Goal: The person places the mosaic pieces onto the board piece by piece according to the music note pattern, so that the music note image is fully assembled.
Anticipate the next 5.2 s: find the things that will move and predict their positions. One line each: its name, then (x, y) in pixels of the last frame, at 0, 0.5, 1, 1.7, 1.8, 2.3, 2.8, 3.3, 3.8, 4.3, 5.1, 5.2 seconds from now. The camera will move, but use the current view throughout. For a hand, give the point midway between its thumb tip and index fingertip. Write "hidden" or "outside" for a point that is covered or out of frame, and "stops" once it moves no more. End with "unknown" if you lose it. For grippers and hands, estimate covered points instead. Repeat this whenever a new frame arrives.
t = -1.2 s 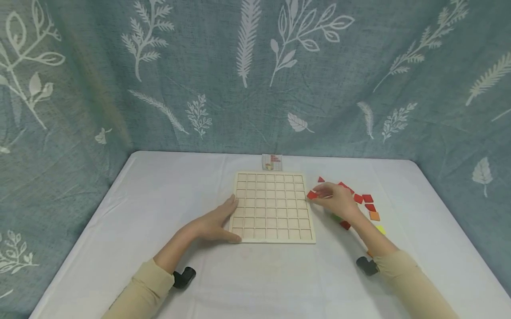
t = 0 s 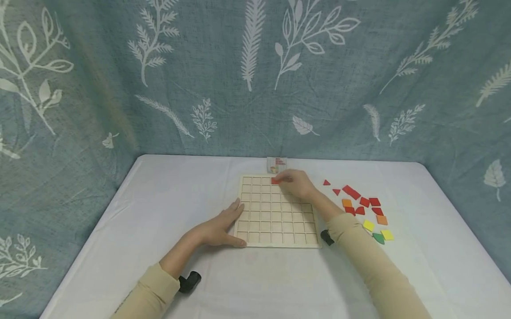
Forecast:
red triangle tile: (336, 191) (336, 191) (336, 191) (337, 191) (336, 191) (316, 181) (289, 179) (284, 181) stops
right hand: (267, 180) (271, 177) (314, 183) (326, 191) (325, 191) (303, 183) (279, 181) (275, 180) (277, 178) (312, 174) (336, 186) (335, 185)

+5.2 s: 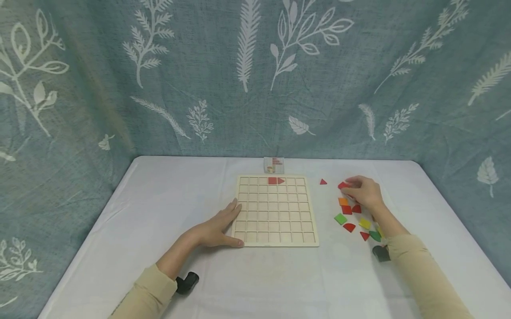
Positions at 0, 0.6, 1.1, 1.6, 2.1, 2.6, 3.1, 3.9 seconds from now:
red square tile: (343, 185) (309, 184) (279, 189) (272, 188) stops
red square tile: (352, 193) (352, 193) (352, 193) (352, 193) (352, 193) (352, 193) (352, 192) (324, 186)
right hand: (331, 185) (298, 184) (270, 189) (263, 188) (263, 187) (302, 186) (338, 192) (312, 187)

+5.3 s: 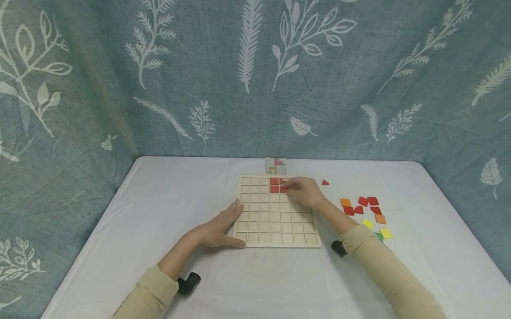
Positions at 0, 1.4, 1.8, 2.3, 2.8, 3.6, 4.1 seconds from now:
red triangle tile: (325, 183) (325, 183) (325, 183) (325, 182) (305, 183) (293, 188) (292, 189)
right hand: (274, 188) (335, 205) (323, 193) (313, 183) (293, 184) (281, 188) (289, 186)

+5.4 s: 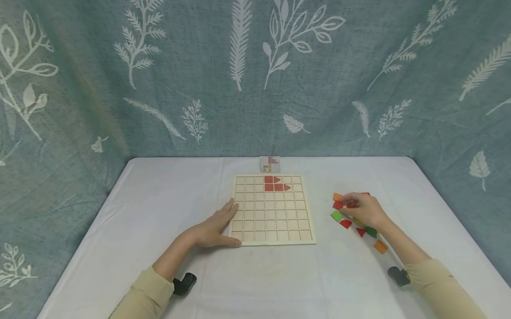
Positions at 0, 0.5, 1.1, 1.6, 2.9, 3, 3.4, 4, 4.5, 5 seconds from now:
red square tile: (338, 205) (312, 199) (276, 200) (270, 196) stops
red square tile: (356, 197) (356, 197) (356, 197) (356, 197) (356, 197) (356, 197) (356, 197) (356, 196) (348, 194) (306, 195)
right hand: (326, 204) (302, 199) (266, 200) (261, 195) (306, 194) (317, 195) (342, 200) (345, 195) (336, 194) (294, 195)

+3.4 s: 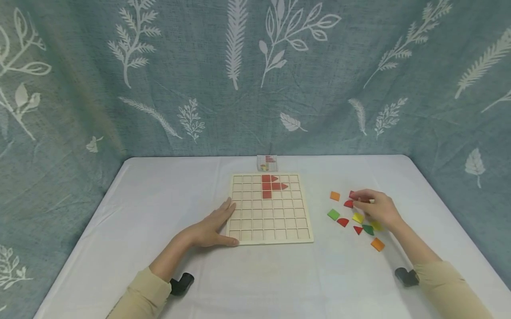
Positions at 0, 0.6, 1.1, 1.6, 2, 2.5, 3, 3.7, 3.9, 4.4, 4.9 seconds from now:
red square tile: (353, 194) (353, 194) (346, 193) (303, 194) (281, 196) (276, 195) stops
red square tile: (363, 195) (363, 195) (363, 195) (363, 195) (363, 195) (363, 195) (363, 195) (364, 195) (363, 195) (356, 192) (318, 191)
right hand: (339, 198) (342, 194) (334, 192) (292, 193) (270, 195) (267, 194) (281, 190) (353, 194) (354, 194) (345, 192) (307, 191)

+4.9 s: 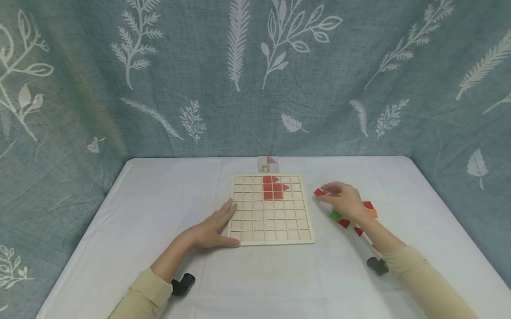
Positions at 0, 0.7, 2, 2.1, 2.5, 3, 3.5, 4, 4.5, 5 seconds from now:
red square tile: (319, 192) (291, 195) stops
right hand: (308, 192) (279, 194) (279, 192) (279, 192) (277, 194) (287, 189) (328, 191) (340, 209) (347, 227) (343, 226)

